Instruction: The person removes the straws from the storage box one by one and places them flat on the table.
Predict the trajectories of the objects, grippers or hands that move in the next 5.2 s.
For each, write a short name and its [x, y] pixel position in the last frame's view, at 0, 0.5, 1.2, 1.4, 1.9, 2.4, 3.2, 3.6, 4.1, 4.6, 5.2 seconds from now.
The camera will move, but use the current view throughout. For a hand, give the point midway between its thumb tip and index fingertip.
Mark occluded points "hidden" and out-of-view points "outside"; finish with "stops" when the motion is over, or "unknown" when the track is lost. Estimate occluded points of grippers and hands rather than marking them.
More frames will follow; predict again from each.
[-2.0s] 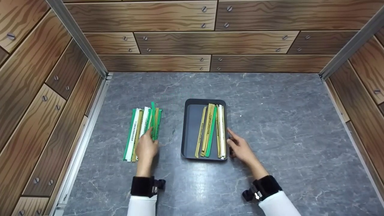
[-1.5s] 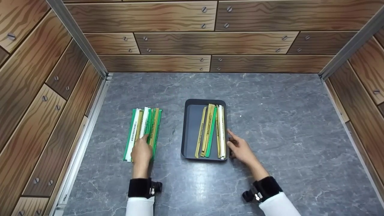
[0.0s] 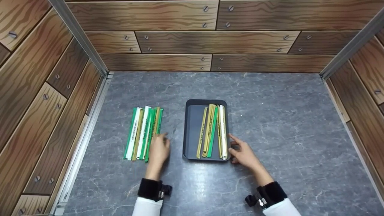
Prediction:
yellow wrapped straw: [202, 133] [202, 133] [201, 131] [201, 130] [198, 122] [165, 118] [138, 128] [141, 132] stops
left hand: [174, 138] [198, 135] [205, 140] [205, 141] [201, 136] [171, 134] [142, 140] [143, 139] [162, 135] [203, 134] [212, 140]
right hand: [233, 143] [233, 140] [233, 140] [233, 140] [233, 140] [233, 140] [233, 140] [233, 140] [234, 140] [234, 126] [232, 131]

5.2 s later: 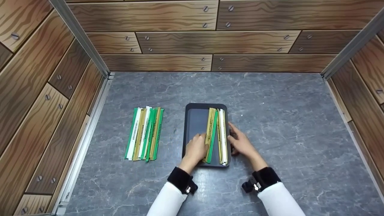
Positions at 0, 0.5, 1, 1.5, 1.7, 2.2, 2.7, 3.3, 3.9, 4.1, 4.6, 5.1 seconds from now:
yellow wrapped straw: [208, 132] [207, 131] [202, 124] [168, 119] [152, 122] [143, 128] [143, 131] stops
yellow wrapped straw: hidden [210, 133] [210, 133] [210, 133] [210, 133] [210, 133] [210, 133] [210, 133] [211, 131] [209, 130] [202, 123] [184, 116]
left hand: [213, 140] [209, 143] [204, 136] [173, 134] [160, 136] [148, 141] [159, 135] [209, 137] [212, 143] [209, 144] [205, 137] [186, 132]

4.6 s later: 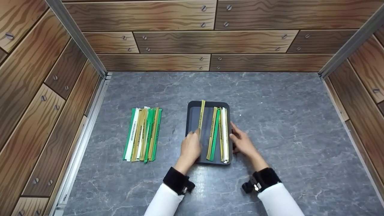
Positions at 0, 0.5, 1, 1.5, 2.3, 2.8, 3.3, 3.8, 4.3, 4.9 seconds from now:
yellow wrapped straw: [200, 124] [183, 116] [154, 125] [147, 132] stops
yellow wrapped straw: [212, 133] [212, 133] [212, 133] [212, 133] [212, 133] [212, 133] [211, 130] [207, 129] [186, 120] [152, 129]
left hand: [204, 137] [184, 132] [158, 139] [154, 143] [174, 135] [212, 140] [211, 143] [208, 143] [188, 137] [156, 144]

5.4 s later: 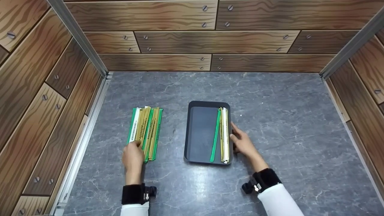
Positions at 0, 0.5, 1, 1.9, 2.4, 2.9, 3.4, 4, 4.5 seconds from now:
green wrapped straw: [215, 136] [215, 136] [215, 136] [210, 129] [202, 129] [205, 130] [202, 126] [174, 122] [143, 129]
yellow wrapped straw: hidden hidden hidden [216, 127] [212, 131] [208, 131] [205, 132] stops
white wrapped straw: [224, 134] [224, 134] [224, 134] [218, 134] [214, 135] stops
left hand: [148, 145] [154, 140] [210, 144] [223, 147] [209, 141] [207, 142] [204, 137] [178, 131] [149, 137]

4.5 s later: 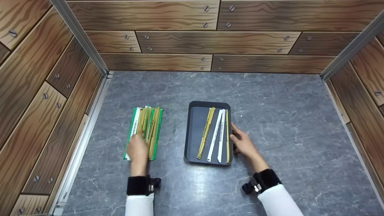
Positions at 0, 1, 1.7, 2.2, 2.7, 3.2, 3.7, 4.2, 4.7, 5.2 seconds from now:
green wrapped straw: [143, 128] [135, 133] stops
yellow wrapped straw: [205, 133] [205, 133] [205, 133] [205, 131] [205, 130] [210, 133] [207, 131] [201, 123] [162, 119] [137, 127]
left hand: [149, 137] [153, 134] [206, 136] [205, 139] [206, 141] [207, 143] [207, 144] [201, 134] [165, 133] [139, 140]

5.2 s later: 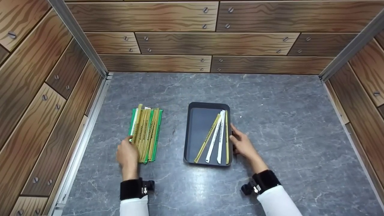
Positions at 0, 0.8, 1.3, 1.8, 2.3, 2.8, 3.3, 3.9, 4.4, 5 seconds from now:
yellow wrapped straw: [136, 128] [131, 134] stops
yellow wrapped straw: [208, 138] [208, 138] [208, 138] [208, 138] [206, 134] [204, 132] [193, 120] [153, 123] [130, 127] [126, 132]
left hand: [139, 142] [147, 137] [203, 135] [207, 144] [206, 144] [204, 145] [195, 136] [157, 139] [134, 141] [136, 140]

